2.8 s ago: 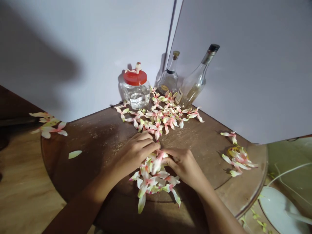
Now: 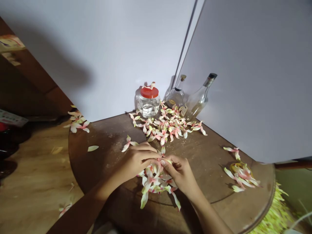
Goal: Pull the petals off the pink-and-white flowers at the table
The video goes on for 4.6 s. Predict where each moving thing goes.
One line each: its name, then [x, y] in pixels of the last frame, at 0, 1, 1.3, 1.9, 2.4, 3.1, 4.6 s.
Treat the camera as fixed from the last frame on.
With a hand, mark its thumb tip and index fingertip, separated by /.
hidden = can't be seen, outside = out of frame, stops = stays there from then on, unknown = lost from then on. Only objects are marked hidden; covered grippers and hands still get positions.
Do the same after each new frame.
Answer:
pink-and-white flower: [161, 159] [160, 157] [161, 158] [161, 158] [164, 154] [167, 153] [160, 154]
left hand: [159, 160]/[163, 158] [155, 160]/[162, 157] [159, 161]/[162, 159] [158, 153]/[164, 158] [162, 149]/[167, 153] [151, 135]/[152, 139] [159, 151]/[161, 151]
right hand: [160, 162]/[162, 171] [161, 163]/[154, 157] [161, 164]/[157, 162] [161, 164]/[164, 172] [165, 160]/[170, 170] [167, 155]/[166, 169] [160, 160]/[164, 170]

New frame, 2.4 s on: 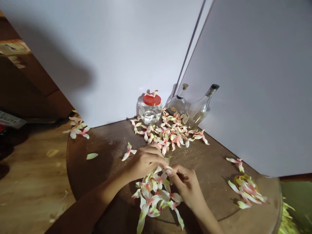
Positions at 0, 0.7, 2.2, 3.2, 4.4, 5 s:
left hand: [165, 161]/[170, 166] [154, 146]/[155, 149] [162, 163]/[164, 163] [160, 165]/[165, 167] [138, 136]/[138, 136] [163, 168]/[168, 166]
right hand: [168, 172]/[172, 183] [170, 167]/[169, 182] [163, 172]/[167, 184] [161, 173]/[159, 180] [168, 171]/[171, 185] [164, 172]/[165, 183]

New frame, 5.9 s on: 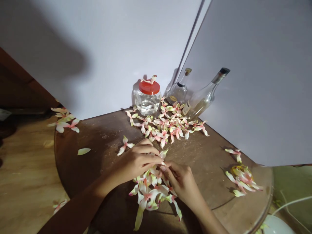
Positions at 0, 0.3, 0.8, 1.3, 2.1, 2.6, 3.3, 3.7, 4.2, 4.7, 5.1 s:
pink-and-white flower: [162, 161] [161, 164] [160, 163] [159, 173] [164, 168] [164, 165] [160, 164] [167, 166] hidden hidden hidden
pink-and-white flower with green tips: [125, 145] [125, 145] [125, 145] [125, 145] [125, 145] [125, 145] [125, 145] [126, 144] [127, 144] [170, 152] [164, 154]
left hand: [159, 161]/[164, 161] [157, 163]/[163, 165] [160, 162]/[161, 163] [129, 128]/[128, 125] [162, 165]/[168, 164] [163, 164]/[163, 166] [134, 131]/[133, 130] [148, 162]/[154, 154] [124, 143]/[125, 145] [168, 151]/[169, 150] [163, 156]/[167, 155]
right hand: [162, 168]/[160, 174] [161, 172]/[162, 179] [159, 175]/[165, 183] [166, 174]/[165, 188] [164, 172]/[169, 181] [163, 177]/[173, 184] [166, 175]/[169, 188] [172, 168]/[168, 171] [182, 159]/[177, 152] [173, 159]/[169, 152] [165, 163]/[163, 162]

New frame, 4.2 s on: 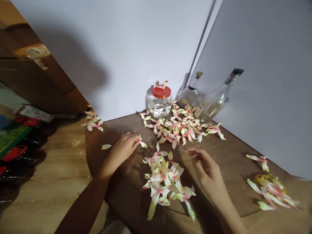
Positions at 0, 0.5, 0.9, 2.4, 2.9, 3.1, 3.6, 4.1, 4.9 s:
pink-and-white flower with green tips: [141, 142] [180, 149] [175, 151] [172, 164] [174, 158] [173, 153] [174, 156] [172, 157] [178, 152]
left hand: [138, 141]/[139, 143] [179, 148]/[180, 148] [175, 153]/[178, 154] unknown
right hand: [194, 158]/[188, 151] [183, 157]/[180, 150] [177, 161]/[175, 160] [174, 165]/[176, 170] [175, 166]/[175, 169] [176, 168]/[173, 159] [174, 171]/[175, 171] [173, 173]/[176, 173] [179, 167]/[173, 162]

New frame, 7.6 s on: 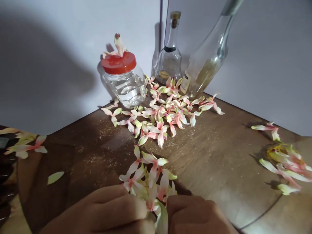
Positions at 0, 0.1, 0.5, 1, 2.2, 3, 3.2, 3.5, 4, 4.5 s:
pink-and-white flower: hidden hidden hidden hidden hidden [143, 205] [148, 196] [159, 195] [172, 203] hidden
pink-and-white flower: hidden hidden hidden hidden hidden hidden [155, 138] [155, 138] [155, 138] [148, 137]

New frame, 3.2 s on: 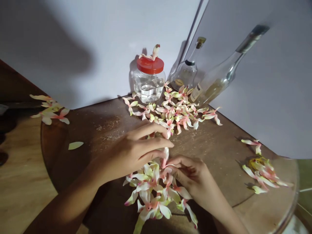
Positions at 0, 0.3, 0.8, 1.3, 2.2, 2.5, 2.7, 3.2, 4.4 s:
pink-and-white flower: [165, 162] [173, 162] [183, 167] hidden hidden hidden hidden hidden hidden
pink-and-white flower: [169, 128] [169, 128] [169, 128] [163, 127] [160, 144] [161, 146] [163, 151] [177, 146] [173, 152]
left hand: [163, 153]/[171, 152] [167, 162]/[175, 165] [139, 144]/[141, 141] [155, 137]/[157, 136] [160, 133]/[161, 135] [151, 135]/[160, 140] [153, 138]/[163, 145] [169, 147]/[185, 149] [168, 151]/[177, 156]
right hand: [166, 171]/[164, 171] [172, 175]/[181, 181] [187, 173]/[185, 181] [167, 128]/[168, 126] [172, 145]/[161, 139] [173, 144]/[162, 142] [170, 152]/[163, 151] [175, 155]/[165, 156] [173, 161]/[171, 169]

